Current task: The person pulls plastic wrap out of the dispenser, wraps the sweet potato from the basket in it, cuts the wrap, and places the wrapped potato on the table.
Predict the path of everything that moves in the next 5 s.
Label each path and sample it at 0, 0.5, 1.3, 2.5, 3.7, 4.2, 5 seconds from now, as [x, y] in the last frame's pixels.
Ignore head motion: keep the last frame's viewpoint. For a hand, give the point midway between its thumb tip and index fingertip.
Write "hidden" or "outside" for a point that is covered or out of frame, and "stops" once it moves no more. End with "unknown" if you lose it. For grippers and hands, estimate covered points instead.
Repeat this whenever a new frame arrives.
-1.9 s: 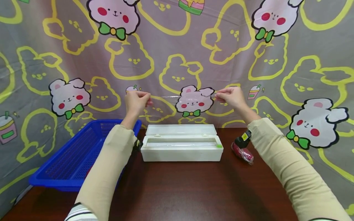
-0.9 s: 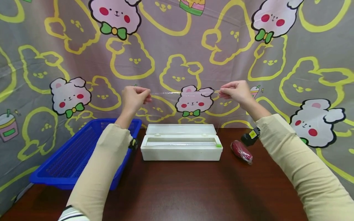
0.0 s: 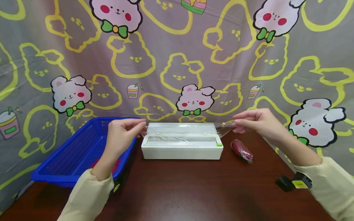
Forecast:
clear plastic wrap sheet: [185, 133] [190, 170] [185, 185] stops
left hand: [146, 123] [151, 174] [152, 201] [151, 196] [108, 150] [101, 152] unknown
right hand: [234, 122] [239, 172] [226, 203] stops

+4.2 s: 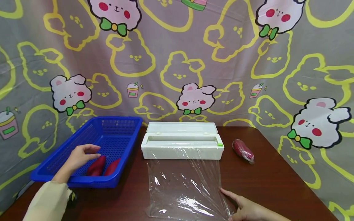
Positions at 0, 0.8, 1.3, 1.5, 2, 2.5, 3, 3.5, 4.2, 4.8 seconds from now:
red sweet potato: [97, 166] [97, 163] [98, 161] [97, 157] [111, 142] [141, 149] [168, 168] [187, 187] [188, 197] [187, 196]

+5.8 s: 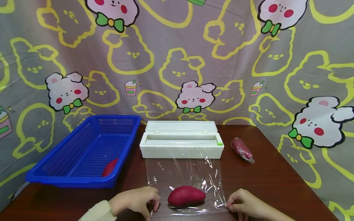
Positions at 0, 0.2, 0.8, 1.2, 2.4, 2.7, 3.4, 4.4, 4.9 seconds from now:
clear plastic wrap sheet: [185, 181] [185, 181] [186, 180] [186, 176] [185, 166] [185, 164] [185, 161] [184, 158] [184, 156]
red sweet potato: [186, 196] [186, 196] [186, 194] [187, 193] [184, 175] [183, 174] [183, 165] [184, 159] [182, 156]
left hand: [151, 218] [153, 215] [153, 213] [152, 205] [162, 180] [164, 178] [164, 165] [168, 160] [166, 157]
right hand: [230, 211] [229, 212] [230, 209] [232, 203] [211, 180] [209, 177] [209, 166] [201, 161] [201, 159]

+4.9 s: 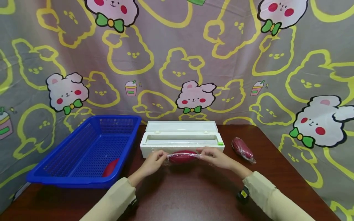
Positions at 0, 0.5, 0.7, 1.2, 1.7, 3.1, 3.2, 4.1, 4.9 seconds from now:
clear plastic wrap sheet: [184, 156] [184, 155] [184, 155] [183, 154] [183, 155] [183, 161] [185, 161] [199, 162] [199, 162]
red sweet potato: [183, 157] [184, 156] [183, 155] [183, 154] [183, 155] [183, 162] [184, 162] hidden [173, 159]
left hand: [167, 158] [167, 152] [167, 150] [173, 158] [170, 157] [174, 162] [178, 160] [216, 143] [220, 144]
right hand: [202, 159] [198, 152] [195, 150] [191, 156] [192, 157] [196, 159] [200, 154] [218, 144] [216, 145]

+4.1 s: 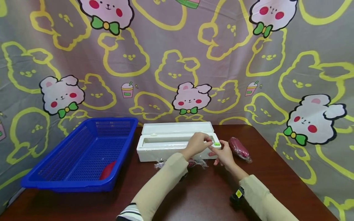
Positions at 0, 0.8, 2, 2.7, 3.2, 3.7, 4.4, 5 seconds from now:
green slide cutter: [217, 144] hidden [212, 142] [210, 143] [208, 144] stops
left hand: [213, 143] [216, 144] [209, 145] [207, 145] [207, 145] [208, 145] [206, 145] [205, 145]

